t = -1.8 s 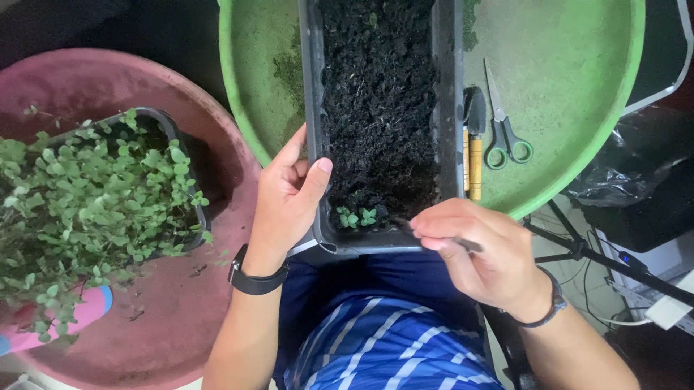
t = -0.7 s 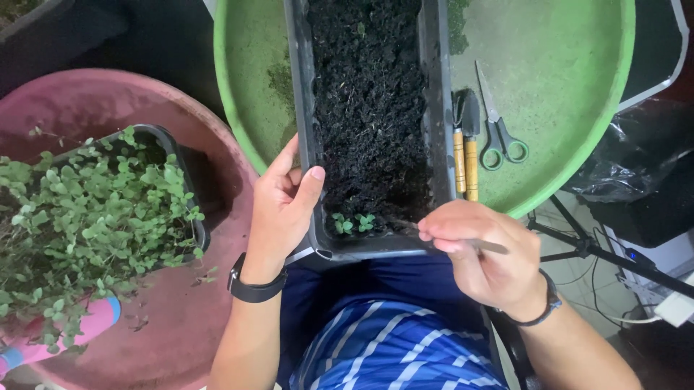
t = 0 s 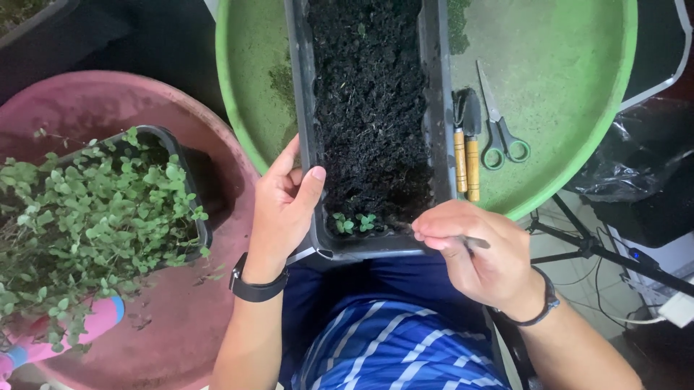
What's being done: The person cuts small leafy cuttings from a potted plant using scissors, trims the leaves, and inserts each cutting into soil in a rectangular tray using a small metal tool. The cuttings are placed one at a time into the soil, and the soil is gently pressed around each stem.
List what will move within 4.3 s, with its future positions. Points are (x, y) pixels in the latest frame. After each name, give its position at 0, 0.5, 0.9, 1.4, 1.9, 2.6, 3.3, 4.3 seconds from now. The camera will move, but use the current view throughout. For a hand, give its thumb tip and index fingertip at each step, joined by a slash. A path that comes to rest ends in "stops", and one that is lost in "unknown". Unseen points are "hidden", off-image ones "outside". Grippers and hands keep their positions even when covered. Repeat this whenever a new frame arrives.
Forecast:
thin metal spatula tool: (439, 234) (415, 238) (409, 240) (401, 235) (396, 234) (398, 243) (415, 252) hidden
right hand: (423, 232)/(414, 228) (405, 240)/(397, 241) (398, 238)/(390, 243) (387, 224)/(385, 230) (379, 229)/(387, 229) (399, 229)/(395, 241) (419, 241)/(406, 250) (405, 225)/(383, 243)

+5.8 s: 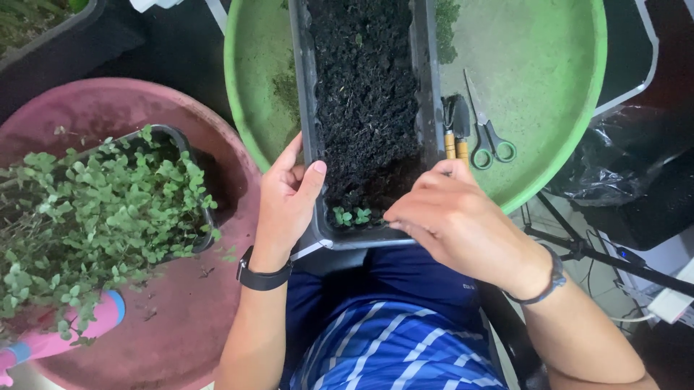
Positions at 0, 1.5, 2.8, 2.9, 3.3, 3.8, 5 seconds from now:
thin metal spatula tool: (395, 224) (429, 223) (439, 213) (435, 217) (409, 222) hidden hidden
left hand: (321, 164)/(307, 127) (323, 165)/(314, 126) (324, 165)/(310, 127) (325, 165)/(310, 128) (324, 165)/(310, 127) (323, 165)/(309, 127) (309, 253)/(311, 234)
right hand: (390, 222)/(391, 225) (422, 224)/(417, 223) (433, 216)/(429, 214) (429, 220)/(426, 219) (408, 229)/(403, 226) (387, 219)/(384, 221) (490, 156)/(500, 138)

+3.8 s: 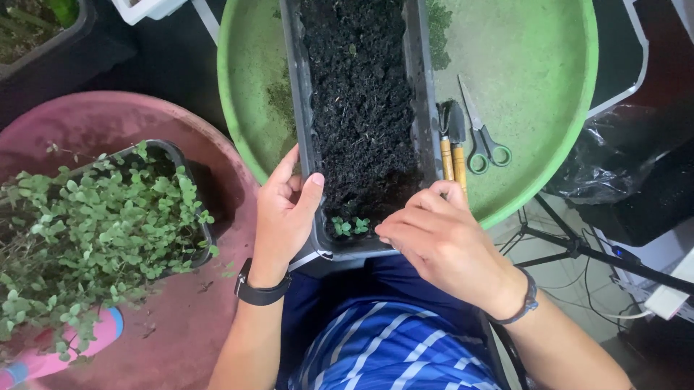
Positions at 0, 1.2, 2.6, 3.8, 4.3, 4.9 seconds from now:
green-handled scissors: (479, 132) (475, 134) (281, 210) (273, 221) (548, 74) (488, 131)
small leafy cutting: hidden hidden (184, 280) (200, 299) (205, 295) (333, 261)
left hand: (318, 177)/(303, 139) (306, 266)/(307, 247) (182, 265)/(180, 270) (188, 273)/(198, 279) (208, 298)/(206, 301) (327, 257)/(333, 256)
right hand: (383, 231)/(380, 233) (483, 161)/(493, 143) (308, 226)/(277, 195) (317, 219)/(271, 203) (543, 124)/(557, 89) (503, 153)/(514, 142)

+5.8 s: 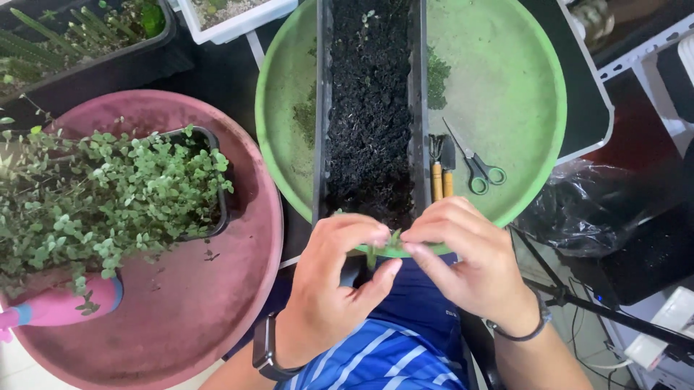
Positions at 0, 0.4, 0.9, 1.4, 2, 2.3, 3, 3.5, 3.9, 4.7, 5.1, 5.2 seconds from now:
thin metal spatula tool: hidden hidden hidden hidden hidden hidden (318, 189) (317, 176) (322, 181) (319, 187) (331, 184) (346, 185)
small leafy cutting: (390, 242) (389, 247) (402, 246) (412, 246) (414, 229) (431, 216) (382, 224) (372, 215) (366, 218) (368, 211) (366, 196) (368, 190)
left hand: (394, 260)/(378, 235) (384, 256)/(379, 243) (393, 245)/(393, 241) (399, 244)/(397, 241) (377, 226)/(379, 211) (387, 234)/(390, 232) (313, 185)/(315, 187) (312, 173)/(315, 175) (317, 180)/(318, 181) (318, 184)/(317, 186) (329, 183)/(328, 184) (342, 186)/(341, 185)
right hand: (408, 244)/(407, 241) (404, 251)/(403, 245) (422, 249)/(421, 227) (418, 252)/(415, 231) (428, 233)/(428, 225) (449, 220)/(449, 214) (394, 226)/(390, 228) (381, 217)/(380, 215) (380, 220)/(377, 222) (377, 213)/(380, 217) (384, 212)/(373, 180) (377, 206)/(372, 172)

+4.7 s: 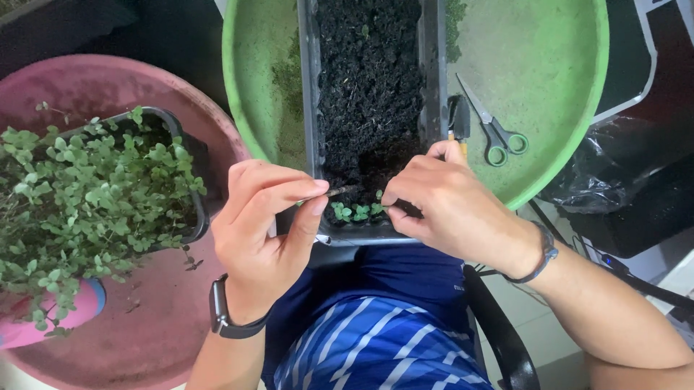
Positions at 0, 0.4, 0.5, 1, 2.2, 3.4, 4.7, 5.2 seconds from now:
thin metal spatula tool: (323, 195) (341, 196) (362, 200) (477, 179) (490, 224) (479, 234) (471, 236) (461, 237)
left hand: (321, 193)/(319, 193) (338, 197)/(336, 196) (358, 204)/(354, 200) (381, 173)/(395, 160) (388, 197)/(382, 201) (379, 199)/(385, 208) (369, 201)/(384, 209) (374, 181)/(379, 185)
right hand: (389, 205)/(393, 210) (403, 213)/(387, 173) (397, 213)/(390, 168) (455, 194)/(450, 175) (478, 228)/(464, 217) (462, 234)/(451, 228) (453, 234)/(439, 230) (443, 235)/(432, 230)

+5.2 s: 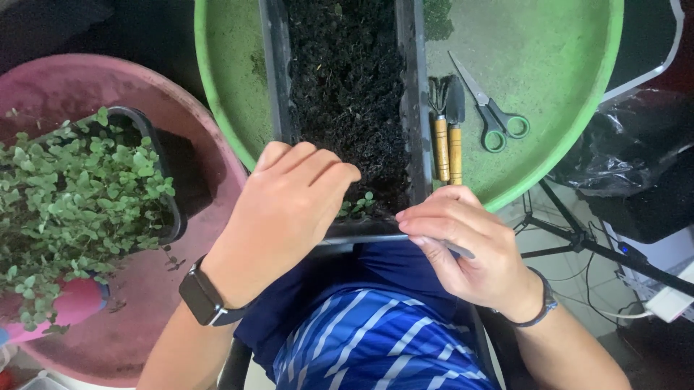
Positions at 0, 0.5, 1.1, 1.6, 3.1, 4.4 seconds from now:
thin metal spatula tool: (434, 238) (432, 238) (455, 218) (434, 214) (422, 251) (434, 238)
left hand: (343, 178)/(348, 183) (317, 156)/(326, 162) (330, 198)/(347, 189) (329, 195)/(346, 206) (322, 199)/(346, 189) (304, 175)/(315, 162)
right hand: (414, 236)/(403, 231) (416, 237)/(408, 234) (451, 222)/(444, 217) (429, 215)/(424, 214) (412, 248)/(407, 251) (431, 236)/(422, 237)

